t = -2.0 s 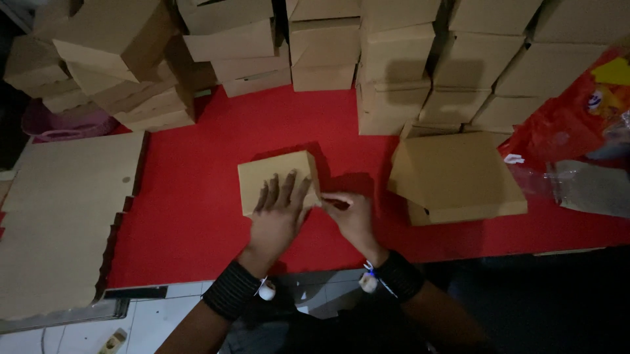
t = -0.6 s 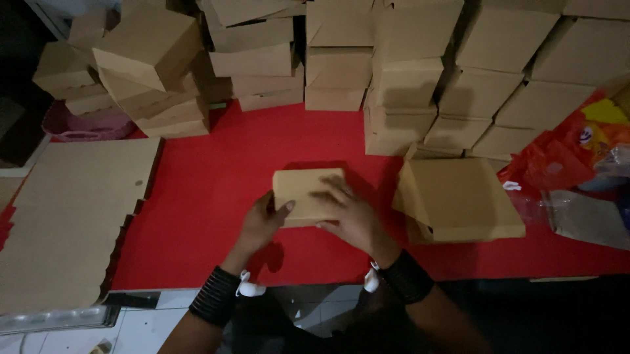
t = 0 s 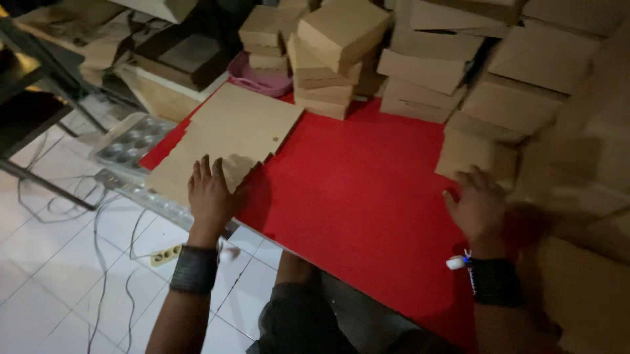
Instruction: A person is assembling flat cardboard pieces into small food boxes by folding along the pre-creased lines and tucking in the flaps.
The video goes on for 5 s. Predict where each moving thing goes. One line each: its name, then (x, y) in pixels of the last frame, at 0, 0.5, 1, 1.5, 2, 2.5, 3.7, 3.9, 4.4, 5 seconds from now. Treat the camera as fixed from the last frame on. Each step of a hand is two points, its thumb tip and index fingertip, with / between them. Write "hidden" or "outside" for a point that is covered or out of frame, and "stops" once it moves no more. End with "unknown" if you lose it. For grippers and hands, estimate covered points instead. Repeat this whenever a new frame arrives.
flat scalloped cardboard box blank: (228, 141) (224, 140) (229, 139) (235, 142) (364, 162) (362, 205) (366, 196) (369, 192) (353, 193) (354, 177)
left hand: (245, 185)/(218, 162) (230, 191)/(224, 190) (205, 184)/(211, 191) (223, 204)/(219, 192) (343, 221)/(341, 225) (316, 255)/(319, 218) (375, 249)/(377, 247) (340, 242)/(366, 235) (318, 279)/(324, 238) (332, 229)/(330, 222)
right hand: (443, 192)/(457, 174) (408, 199)/(414, 182) (411, 197)/(416, 181) (411, 195)/(416, 180) (455, 167)/(444, 164) (418, 211)/(435, 185) (416, 242)/(422, 234) (418, 257)/(438, 229) (387, 256)/(381, 248) (379, 234)/(381, 231)

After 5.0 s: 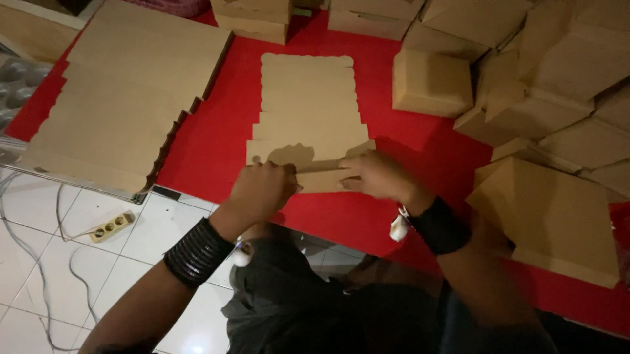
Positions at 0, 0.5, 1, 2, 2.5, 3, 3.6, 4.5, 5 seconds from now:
flat scalloped cardboard box blank: (309, 123) (313, 120) (313, 120) (315, 148) (332, 164) (329, 163) (332, 163) (346, 166) (337, 142)
left hand: (291, 186)/(287, 178) (311, 186)/(322, 172) (306, 236)/(303, 183) (320, 194)/(319, 190) (277, 207)/(292, 189) (308, 195)/(282, 196) (328, 242)/(330, 191) (327, 211)/(321, 130) (309, 179)/(311, 179)
right hand: (345, 185)/(345, 180) (341, 192)/(338, 189) (354, 214)/(347, 189) (359, 213)/(353, 181) (397, 190)/(393, 184) (364, 180)/(372, 148) (332, 218)/(326, 182) (369, 207)/(381, 154) (390, 194)/(394, 182)

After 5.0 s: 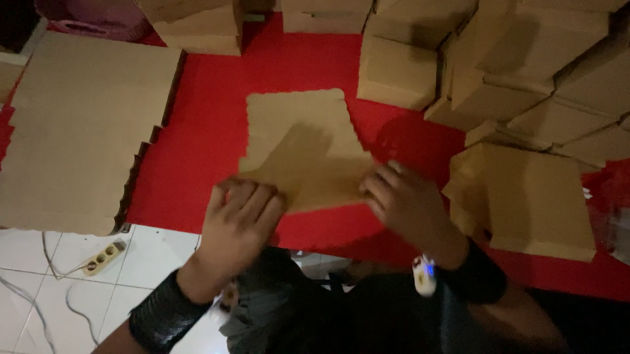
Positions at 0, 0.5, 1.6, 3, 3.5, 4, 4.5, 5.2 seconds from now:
flat scalloped cardboard box blank: (300, 157) (310, 162) (288, 181) (301, 195) (297, 199) (297, 200) (305, 200) (303, 185)
left hand: (275, 202)/(276, 202) (308, 240)/(302, 193) (287, 224)/(286, 185) (308, 215)/(302, 169) (276, 253)/(266, 200) (311, 198)/(307, 172) (288, 220)/(295, 164) (280, 197)/(277, 171)
right hand: (364, 200)/(366, 187) (341, 229)/(339, 210) (318, 136)/(337, 111) (333, 170)/(331, 156) (316, 204)/(311, 170) (322, 198)/(313, 171) (339, 230)/(334, 181) (335, 218)/(336, 209)

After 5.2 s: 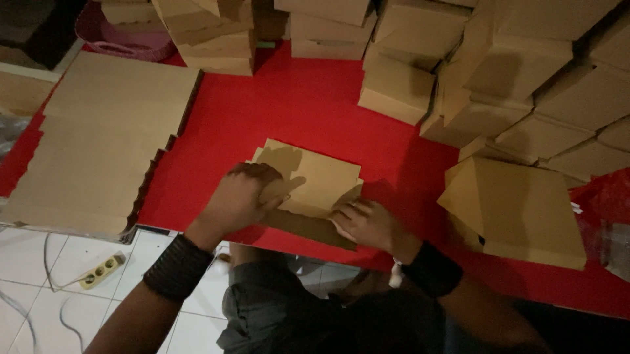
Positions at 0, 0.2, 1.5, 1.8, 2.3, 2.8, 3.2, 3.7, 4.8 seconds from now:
flat scalloped cardboard box blank: (305, 192) (308, 194) (290, 196) (288, 199) (288, 201) (290, 194) (294, 194) (291, 189) (287, 181)
left hand: (283, 201)/(281, 178) (279, 192)/(273, 164) (316, 214)/(329, 174) (319, 214)/(350, 140) (319, 212)/(339, 140) (333, 261)/(321, 178) (249, 256)/(263, 225) (223, 240)/(234, 228) (228, 225)/(204, 222)
right hand: (335, 225)/(336, 216) (361, 189)/(355, 181) (358, 153)/(361, 146) (351, 171)/(351, 153) (359, 197)/(363, 173) (371, 187)/(378, 160) (394, 186)/(395, 171) (298, 255)/(288, 220) (274, 215)/(276, 196)

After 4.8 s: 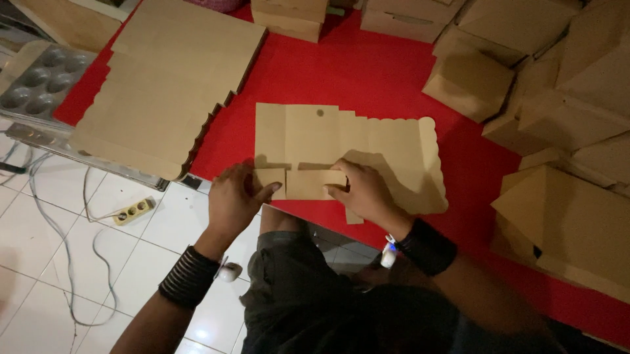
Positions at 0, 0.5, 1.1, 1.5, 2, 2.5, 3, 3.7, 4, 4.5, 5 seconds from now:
flat scalloped cardboard box blank: (345, 157) (348, 159) (358, 154) (371, 160) (370, 155) (372, 152) (355, 149) (361, 147) (357, 149) (353, 148) (368, 151)
left hand: (279, 190)/(256, 183) (316, 243)/(317, 193) (304, 234)/(305, 188) (364, 232)/(361, 196) (366, 199)/(357, 197) (378, 207)/(379, 183) (365, 219)/(364, 179) (389, 204)/(391, 191) (382, 212)/(373, 203) (395, 210)/(399, 205) (412, 239)/(421, 208)
right hand: (326, 189)/(330, 170) (331, 190)/(333, 180) (356, 226)/(352, 195) (380, 224)/(379, 196) (381, 210)/(386, 200) (382, 193)/(389, 176) (399, 220)/(403, 192) (413, 227)/(419, 212) (410, 217)/(412, 217) (411, 208)/(425, 199) (445, 247)/(433, 229)

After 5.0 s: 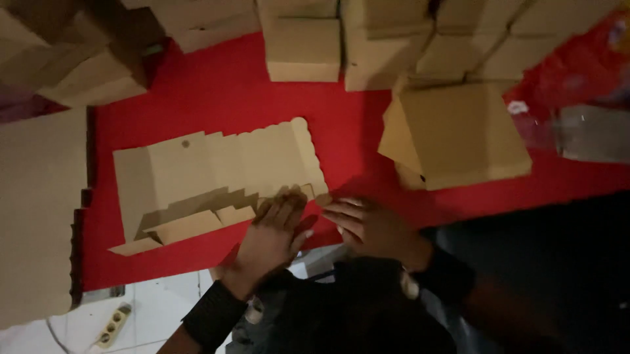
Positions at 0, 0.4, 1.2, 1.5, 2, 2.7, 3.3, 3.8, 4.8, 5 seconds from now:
flat scalloped cardboard box blank: (219, 182) (224, 188) (218, 198) (211, 192) (163, 208) (190, 196) stops
left hand: (313, 233)/(305, 199) (318, 235)/(311, 202) (296, 256)/(294, 211) (191, 256)/(183, 247) (236, 214)/(224, 180) (247, 255)/(240, 228) (261, 208)/(256, 213) (262, 198)/(254, 186) (281, 241)/(241, 203) (266, 244)/(229, 209)
right hand: (337, 227)/(320, 215) (340, 219)/(322, 202) (330, 220)/(321, 206) (318, 187)/(310, 166) (282, 225)/(279, 197) (280, 249)/(275, 225) (293, 201)/(301, 199) (287, 182)/(290, 160) (296, 215)/(290, 191) (296, 205)/(292, 190)

